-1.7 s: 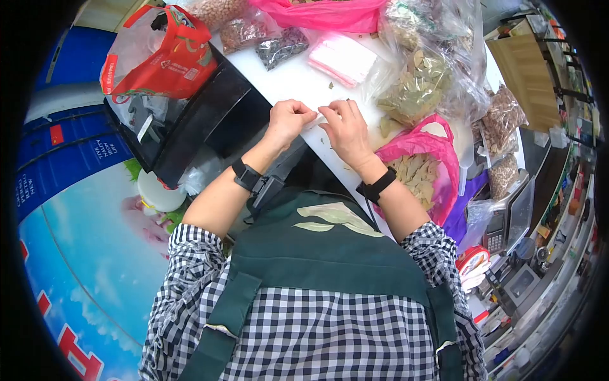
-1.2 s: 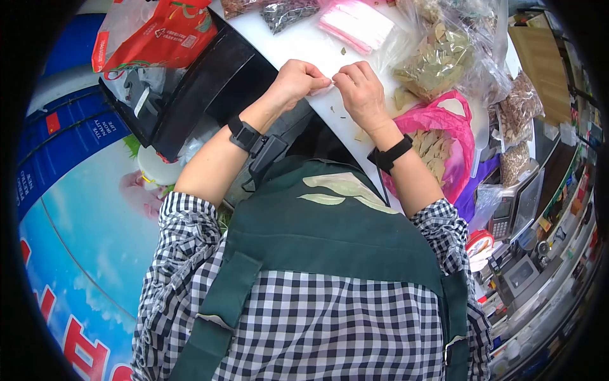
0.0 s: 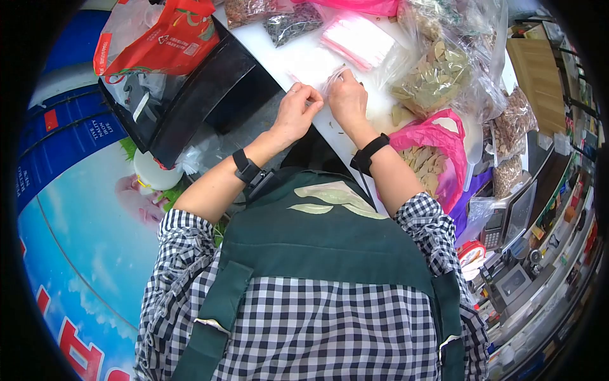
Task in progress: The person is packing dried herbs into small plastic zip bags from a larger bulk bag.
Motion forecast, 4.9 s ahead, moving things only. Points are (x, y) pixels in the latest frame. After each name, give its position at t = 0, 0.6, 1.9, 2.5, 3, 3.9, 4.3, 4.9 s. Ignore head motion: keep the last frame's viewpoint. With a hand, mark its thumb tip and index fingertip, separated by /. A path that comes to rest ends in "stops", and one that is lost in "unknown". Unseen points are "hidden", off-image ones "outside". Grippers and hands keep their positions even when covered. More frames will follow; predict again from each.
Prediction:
small clear zip bag: (328, 84) (317, 83) (466, 203) (457, 204) (448, 198) (450, 207) (424, 187) (389, 172)
left hand: (319, 104)/(316, 101) (320, 89)/(312, 74) (469, 197)/(462, 195) (464, 202)/(461, 199) (460, 194)/(454, 195) (455, 202)/(461, 205) (425, 172)/(431, 180) (383, 159)/(392, 161)
right hand: (333, 89)/(333, 87) (328, 84)/(324, 82) (466, 213)/(471, 206) (450, 206)/(457, 200) (450, 202)/(450, 192) (449, 206)/(451, 205) (439, 204)/(444, 198) (436, 227)/(439, 221)

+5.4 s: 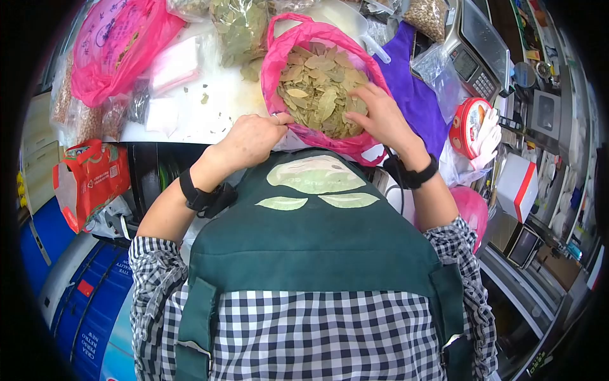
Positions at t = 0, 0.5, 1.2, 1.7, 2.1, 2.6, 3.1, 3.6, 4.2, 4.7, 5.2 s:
small clear zip bag: (286, 136) (281, 139) (286, 137) (278, 139) (279, 138) (276, 137) (279, 138) (226, 142) (274, 92) (287, 59) (310, 60)
pink plastic bag of bay leaves: (325, 90) (320, 83) (322, 81) (316, 81) (319, 81) (315, 84) (317, 86) (313, 87) stops
handful of dried bay leaves: hidden hidden hidden hidden hidden hidden hidden (316, 69) (323, 79) (330, 89) (316, 96)
left hand: (262, 139)/(279, 130) (259, 141)/(280, 130) (262, 136)/(282, 128) (255, 138)/(273, 130) (257, 140)/(268, 134) (254, 139)/(271, 130) (256, 139)/(272, 131) (213, 131)/(244, 116) (260, 83)/(273, 77) (267, 65)/(279, 47) (294, 80)/(310, 53)
right hand: (348, 123)/(346, 103) (315, 110)/(303, 80) (310, 106)/(300, 74) (324, 82)/(325, 70) (321, 92)/(329, 48) (312, 108)/(312, 63) (307, 105)/(298, 80) (333, 85)/(327, 64) (332, 94)/(328, 73) (330, 96)/(331, 75) (317, 96)/(307, 75)

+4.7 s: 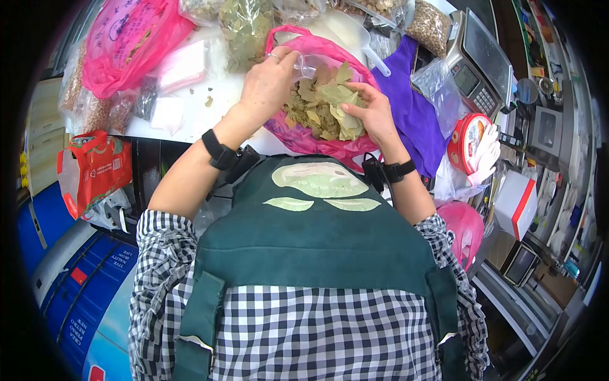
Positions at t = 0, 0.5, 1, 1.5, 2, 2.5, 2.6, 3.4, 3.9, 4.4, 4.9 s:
small clear zip bag: (304, 69) (326, 72) (329, 66) (335, 69) (330, 66) (328, 75) (329, 80) (331, 87) (318, 90) (307, 89) (312, 88)
handful of dried bay leaves: (341, 100) (329, 106) (329, 111) (330, 113) (339, 105) (330, 102) (330, 100) (327, 96) (325, 84) (311, 90) (323, 86)
left hand: (284, 73)/(296, 57) (309, 89)/(327, 65) (317, 100)/(336, 74) (321, 99)/(336, 74) (318, 98)/(336, 74) (317, 100)/(337, 78) (314, 100)/(335, 76) (313, 89)/(336, 70) (311, 89)/(319, 62) (303, 91)/(310, 75) (307, 95)/(313, 73)
right hand: (340, 107)/(343, 87) (331, 107)/(321, 86) (328, 94)/(329, 79) (332, 90)/(330, 82) (344, 85)/(343, 81) (338, 114)/(334, 88) (336, 108)/(334, 85) (338, 98)/(336, 90) (326, 90)/(328, 82) (311, 96)/(307, 84) (316, 84)/(313, 72)

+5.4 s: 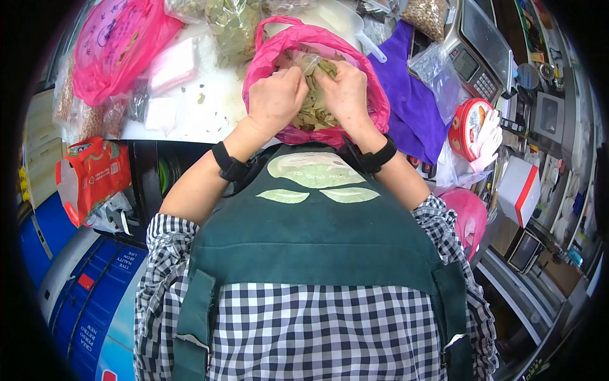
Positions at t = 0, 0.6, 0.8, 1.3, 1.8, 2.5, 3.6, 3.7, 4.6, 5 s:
small clear zip bag: (310, 74) (317, 76) (318, 82) (317, 79) (285, 87) (283, 97) (272, 100) (271, 100) (267, 100) (277, 91)
pink plastic bag of bay leaves: (316, 85) (316, 85) (316, 85) (316, 85) (324, 92) (323, 93) (304, 92) stops
handful of dried bay leaves: (321, 72) (317, 82) (322, 84) (317, 86) (281, 89) (280, 98) (269, 101) (268, 101) (264, 100) (274, 92)
handful of dried bay leaves: hidden hidden hidden hidden hidden hidden hidden hidden (291, 79) (323, 73)
left hand: (302, 79)/(296, 79) (313, 87)/(309, 87) (304, 83)/(301, 84) (303, 82)/(302, 80) (266, 89)/(285, 72) (264, 102)/(283, 79) (253, 106)/(272, 83) (252, 106)/(270, 83) (249, 107)/(265, 83) (261, 95)/(276, 74)
right hand: (315, 70)/(317, 65) (316, 88)/(328, 87) (314, 92)/(322, 96) (313, 89)/(314, 78) (359, 131)/(364, 112) (354, 118)/(342, 90) (302, 86)/(313, 61) (307, 80)/(314, 66) (293, 96)/(290, 68) (318, 86)/(318, 64)

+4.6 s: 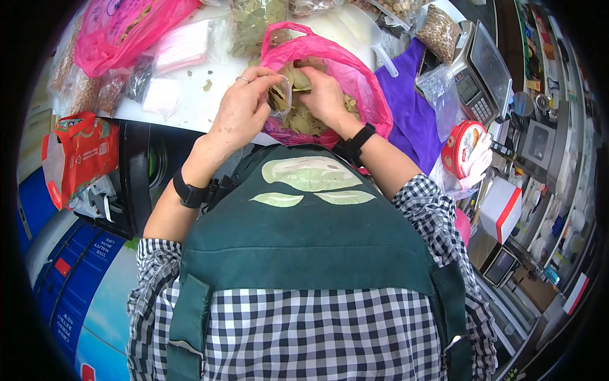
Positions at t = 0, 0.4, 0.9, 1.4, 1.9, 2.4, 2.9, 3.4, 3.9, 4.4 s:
small clear zip bag: (279, 97) (292, 90) (300, 84) (308, 85) (304, 85) (306, 82) (305, 92) (306, 104) (312, 98) (308, 90)
handful of dried bay leaves: (276, 97) (288, 90) (295, 86) (305, 88) (300, 88) hidden hidden hidden hidden hidden
handful of dried bay leaves: (300, 79) (334, 77) (347, 87) (360, 84) (350, 88) (326, 82) (310, 87) (316, 90) (323, 94) (314, 86)
left hand: (259, 101)/(280, 79) (274, 91)/(293, 72) (280, 86)/(303, 65) (291, 89)/(314, 72) (286, 88)/(309, 69) (297, 94)/(310, 73) (297, 98)/(313, 74) (304, 102)/(320, 80) (300, 102)/(316, 73) (297, 95)/(309, 66)
right hand: (299, 96)/(301, 68) (326, 90)/(331, 68) (337, 94)/(342, 73) (349, 97)/(356, 76) (342, 99)/(348, 82) (321, 94)/(325, 74) (315, 100)/(315, 87) (312, 100)/(312, 96) (311, 100)/(311, 84) (310, 91)/(312, 77)

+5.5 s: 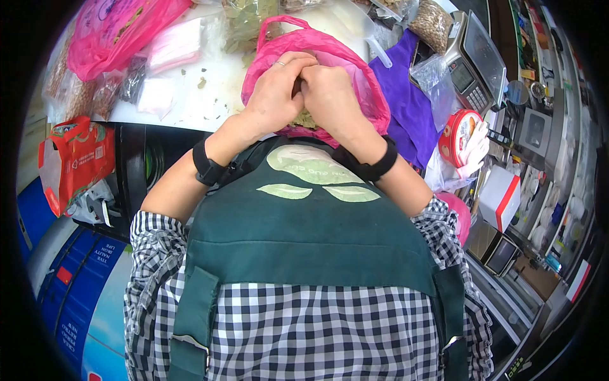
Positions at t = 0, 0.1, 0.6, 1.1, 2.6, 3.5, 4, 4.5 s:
small clear zip bag: (298, 88) (295, 89) (296, 85) (290, 84) (262, 95) (263, 95) (268, 95) (273, 95)
handful of dried bay leaves: hidden hidden (295, 87) (286, 84) (257, 93) (258, 93) (264, 93) (269, 94)
left hand: (299, 86)/(316, 59) (296, 90)/(311, 64) (287, 91)/(309, 62) (271, 91)/(296, 59) (234, 108)/(254, 67) (242, 107)/(261, 68) unknown
right hand: (298, 83)/(296, 72) (301, 83)/(302, 74) (309, 78)/(302, 74) (342, 82)/(343, 73) (280, 100)/(265, 67) (326, 84)/(325, 64) (315, 112)/(309, 71) (320, 110)/(300, 84)

